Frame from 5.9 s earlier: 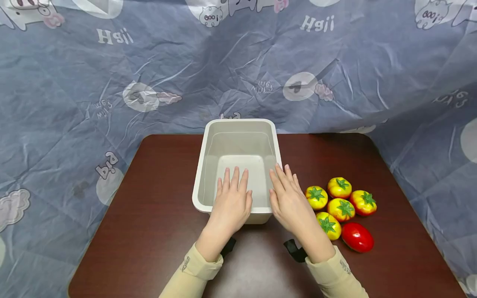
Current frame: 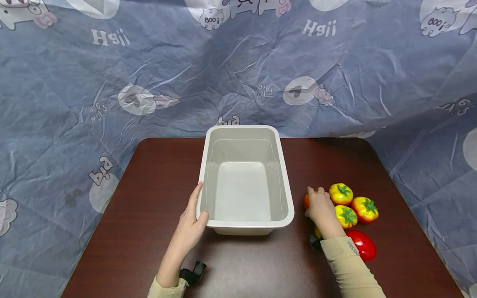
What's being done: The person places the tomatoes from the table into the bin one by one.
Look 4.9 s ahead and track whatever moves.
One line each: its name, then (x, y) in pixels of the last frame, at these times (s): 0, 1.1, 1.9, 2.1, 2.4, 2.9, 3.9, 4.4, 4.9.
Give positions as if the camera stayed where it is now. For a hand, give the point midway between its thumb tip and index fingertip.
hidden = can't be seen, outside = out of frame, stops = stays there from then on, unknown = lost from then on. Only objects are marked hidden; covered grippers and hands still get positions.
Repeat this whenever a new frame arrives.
red and yellow tomato: (308, 200) (308, 172) (286, 172) (278, 174) (274, 176) (229, 216) stops
right hand: (313, 202) (311, 170) (288, 167) (282, 171) (277, 175) (274, 177) (307, 183) (316, 202) (319, 220)

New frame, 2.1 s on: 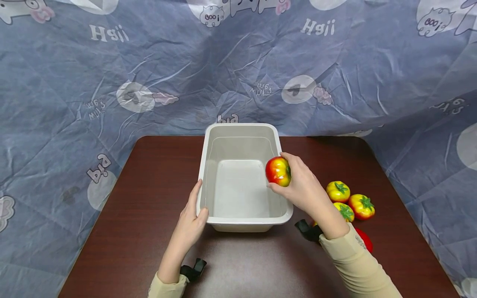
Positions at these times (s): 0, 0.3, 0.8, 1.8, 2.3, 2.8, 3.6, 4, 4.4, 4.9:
red and yellow tomato: (278, 171) (274, 174) (229, 213) stops
right hand: (281, 168) (276, 172) (274, 174) (306, 181) (315, 200) (318, 217) (322, 230) (324, 233) (324, 235) (318, 235)

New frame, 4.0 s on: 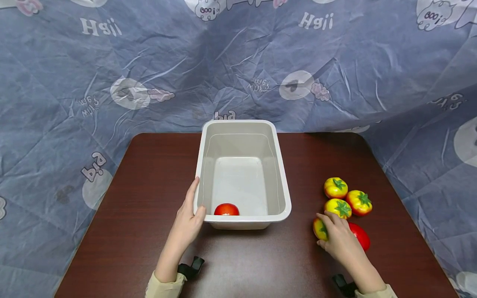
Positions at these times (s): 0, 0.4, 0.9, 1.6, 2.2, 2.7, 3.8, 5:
red and yellow tomato: (322, 228) (319, 230) (316, 232) (316, 227) (316, 211) (316, 198) (305, 175) (276, 179)
right hand: (323, 230) (322, 231) (316, 232) (317, 226) (317, 209) (317, 197) (307, 174) (277, 177)

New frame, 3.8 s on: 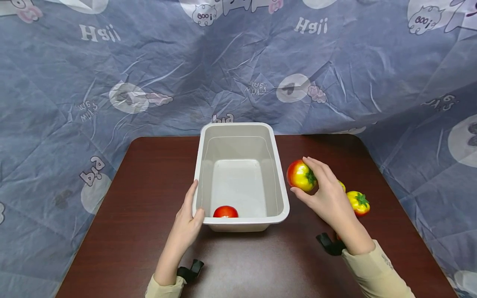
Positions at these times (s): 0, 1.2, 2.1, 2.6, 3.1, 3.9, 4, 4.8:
red and yellow tomato: (301, 175) (272, 181) (252, 204) stops
red and yellow tomato: (337, 210) (337, 210) (337, 210) (337, 210) (337, 210) (331, 211) (331, 211) (326, 213)
right hand: (304, 176) (274, 178) (279, 181) (302, 183) (327, 197) (332, 212) stops

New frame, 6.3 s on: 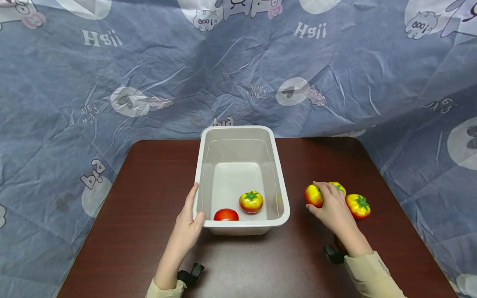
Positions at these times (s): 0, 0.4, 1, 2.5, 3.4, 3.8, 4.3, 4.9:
red and yellow tomato: (315, 195) (307, 181) (296, 171) (268, 175) (253, 168) stops
right hand: (317, 195) (309, 181) (298, 170) (269, 175) (293, 176) (318, 182) (326, 184) (330, 188)

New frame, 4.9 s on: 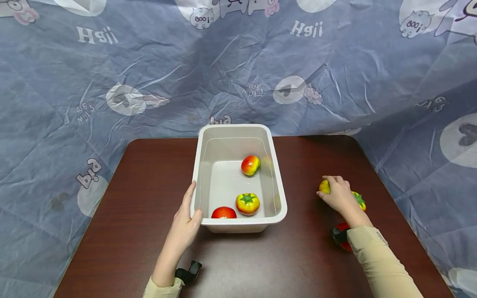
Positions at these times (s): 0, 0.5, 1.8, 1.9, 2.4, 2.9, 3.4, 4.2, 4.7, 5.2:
red and yellow tomato: (326, 188) (325, 188) (307, 175) (304, 174) (294, 162) (281, 158) (270, 159) (223, 163) stops
right hand: (326, 185) (327, 187) (308, 174) (306, 171) (296, 160) (284, 157) (272, 158) (292, 165) (325, 181) (341, 188)

